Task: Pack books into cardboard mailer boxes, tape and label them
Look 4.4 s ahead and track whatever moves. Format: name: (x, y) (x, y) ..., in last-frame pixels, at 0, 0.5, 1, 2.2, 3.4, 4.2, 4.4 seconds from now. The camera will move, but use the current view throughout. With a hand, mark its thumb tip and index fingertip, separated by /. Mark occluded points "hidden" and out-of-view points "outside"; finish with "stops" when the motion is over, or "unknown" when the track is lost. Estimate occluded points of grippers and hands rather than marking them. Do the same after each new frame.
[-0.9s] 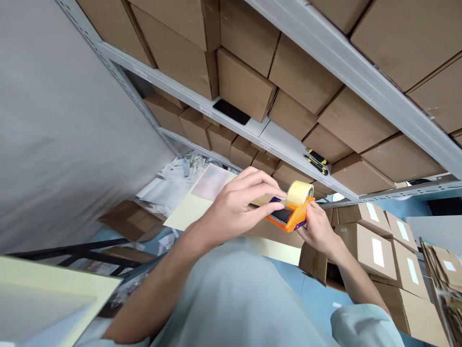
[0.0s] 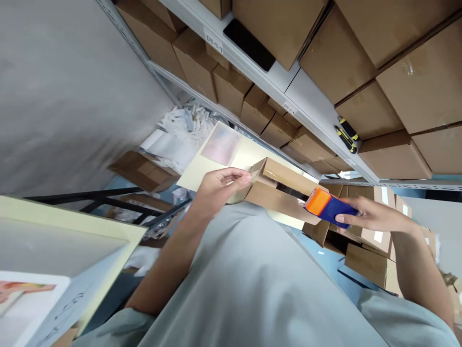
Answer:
orange and blue tape dispenser: (331, 208) (309, 197) (300, 196) (355, 221) (328, 212) (340, 145) (332, 119)
cardboard mailer box: (280, 191) (280, 191) (280, 191) (274, 192) (273, 190) (296, 197) (296, 197)
left hand: (253, 176)/(247, 177) (252, 173)/(249, 177) (252, 172)/(248, 177) (262, 179)/(255, 173) (264, 180)/(258, 174) (337, 171)/(351, 158) (328, 149)/(340, 129)
right hand: (335, 220)/(337, 225) (310, 203)/(314, 211) (302, 200)/(308, 213) (363, 226)/(367, 237) (328, 218)/(332, 224) (342, 156)/(344, 154) (332, 132)/(335, 129)

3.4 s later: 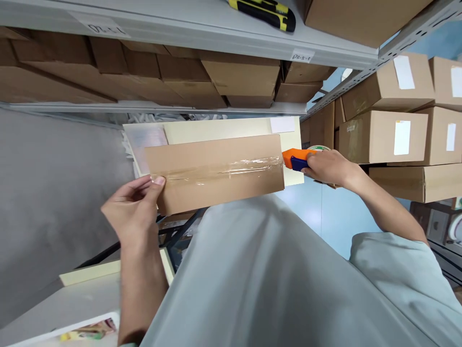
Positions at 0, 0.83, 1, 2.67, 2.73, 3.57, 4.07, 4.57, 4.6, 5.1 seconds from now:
orange and blue tape dispenser: (303, 160) (215, 19) outside outside stops
cardboard mailer box: (215, 173) (198, 187) (198, 187) (224, 168) (224, 168) (227, 166) (192, 144) (217, 163) (217, 162) (211, 170)
left hand: (164, 180)/(151, 176) (199, 104)/(190, 37) (160, 57)/outside (175, 167)/(164, 156) (175, 167)/(159, 153) unknown
right hand: (301, 171)/(310, 174) (199, 52)/(223, 41) outside unknown

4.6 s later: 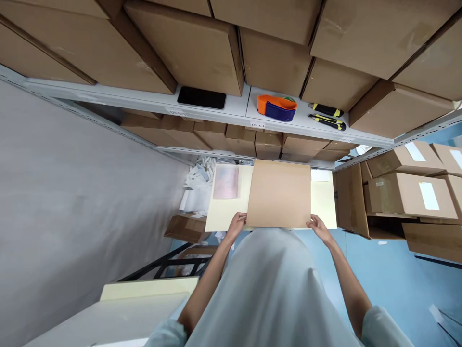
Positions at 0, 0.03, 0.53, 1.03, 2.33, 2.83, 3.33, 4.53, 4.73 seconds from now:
cardboard mailer box: (279, 195) (280, 194) (279, 198) (288, 183) stops
thin pink book: (226, 182) (226, 182) (226, 182) (226, 182) (226, 177) (225, 180) (221, 178) (306, 179) (296, 185)
left hand: (246, 215)/(247, 214) (246, 213)/(247, 213) (245, 180)/(250, 186) (244, 192)/(248, 190) (229, 191)/(227, 180) (235, 197)/(237, 186) (232, 195)/(234, 184) (295, 175)/(296, 177) (284, 180)/(284, 185)
right hand: (307, 218)/(308, 214) (307, 216)/(308, 212) (319, 189)/(309, 192) (326, 196)/(316, 196) (237, 180)/(238, 185) (236, 183)/(238, 186) (231, 180)/(230, 180) (307, 176)/(303, 177) (302, 179)/(300, 182)

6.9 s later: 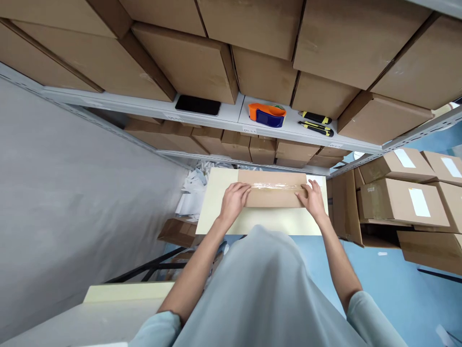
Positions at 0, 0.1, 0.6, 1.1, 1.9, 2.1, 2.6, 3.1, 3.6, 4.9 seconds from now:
orange and blue tape dispenser: (267, 115) (267, 115) (267, 115) (267, 115) (267, 115) (267, 115) (262, 113) (257, 147) (258, 176) (263, 203)
cardboard mailer box: (272, 189) (273, 188) (272, 189) (271, 189) (269, 188) (267, 189) (255, 185) stops
left hand: (249, 190)/(253, 188) (245, 186)/(245, 185) (241, 187)/(239, 184) (246, 191)/(238, 184) (244, 186)/(238, 183) (242, 184)/(240, 171) (258, 126)/(260, 111) (246, 172)/(247, 170) (238, 202)/(238, 200) (199, 208)/(209, 210)
right hand: (298, 192)/(300, 186) (302, 186)/(301, 186) (300, 188)/(304, 190) (300, 192)/(303, 192) (300, 191)/(301, 193) (299, 186)/(301, 183) (267, 122)/(266, 114) (248, 165)/(253, 161) (237, 203)/(241, 189) (257, 215)/(256, 219)

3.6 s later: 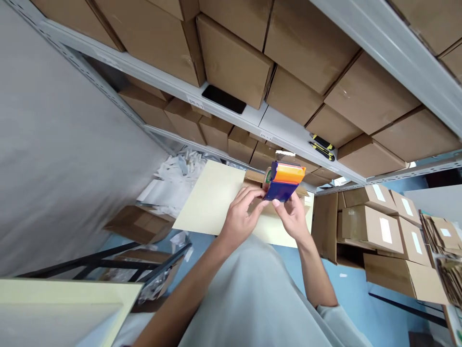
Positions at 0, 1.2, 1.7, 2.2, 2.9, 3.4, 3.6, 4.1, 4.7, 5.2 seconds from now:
orange and blue tape dispenser: (284, 181) (283, 206) (289, 207) (285, 202) (281, 195) (277, 194) (277, 194) (277, 195) (333, 207) (336, 210)
cardboard mailer box: (263, 191) (263, 191) (263, 191) (263, 191) (263, 191) (263, 191) (263, 191) (274, 195) (274, 198) (271, 197)
left hand: (267, 200)/(268, 198) (254, 197)/(256, 201) (225, 180)/(224, 185) (236, 178)/(236, 186) (235, 183)/(233, 189) (236, 185)/(235, 191) (239, 187)/(237, 189) (247, 189)/(244, 187) stops
right hand: (273, 200)/(271, 189) (279, 215)/(278, 218) (288, 213)/(293, 214) unknown

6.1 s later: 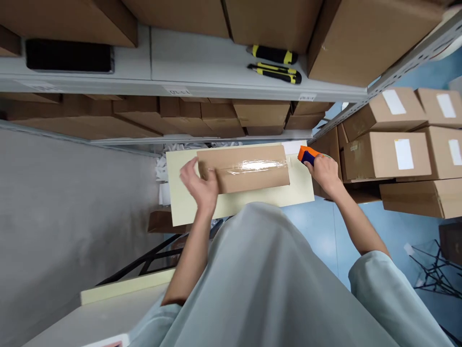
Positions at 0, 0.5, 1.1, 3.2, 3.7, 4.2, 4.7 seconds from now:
orange and blue tape dispenser: (312, 158) (229, 90) (187, 54) (195, 57) (195, 57) (195, 57) (188, 53)
cardboard mailer box: (244, 168) (244, 168) (244, 168) (224, 172) (217, 179) stops
left hand: (212, 169)/(200, 158) (225, 129)/(226, 102) (200, 135)/(202, 115) (196, 188)/(169, 179) (194, 210)/(183, 201) (175, 208)/(160, 194) (181, 133)/(167, 108)
right hand: (306, 161)/(315, 162) (235, 114)/(235, 109) (193, 61)/(193, 45) unknown

